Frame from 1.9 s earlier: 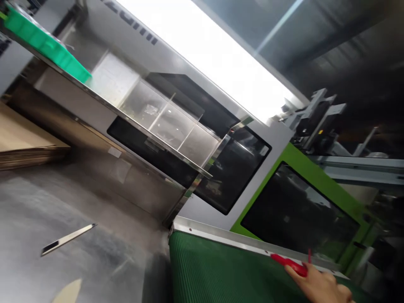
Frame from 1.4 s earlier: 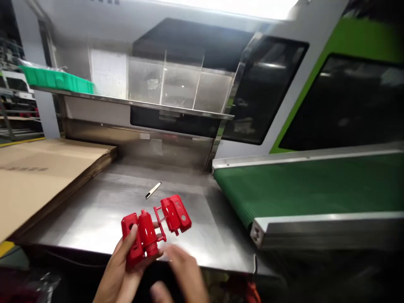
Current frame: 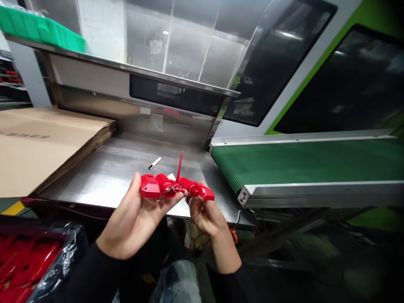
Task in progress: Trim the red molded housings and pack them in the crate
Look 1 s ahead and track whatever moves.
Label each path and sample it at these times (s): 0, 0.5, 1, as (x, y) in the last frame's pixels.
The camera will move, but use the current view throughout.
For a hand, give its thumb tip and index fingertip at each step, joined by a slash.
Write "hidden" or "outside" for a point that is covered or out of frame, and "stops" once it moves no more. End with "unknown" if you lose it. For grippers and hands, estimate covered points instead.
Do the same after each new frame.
red molded housing: (157, 186) (151, 192) (145, 194)
red molded housing: (197, 189) (193, 194) (189, 200)
red plastic sprue runner: (179, 175) (174, 180) (166, 185)
left hand: (143, 174)/(163, 178) (142, 181)/(159, 183) (140, 185)/(155, 184)

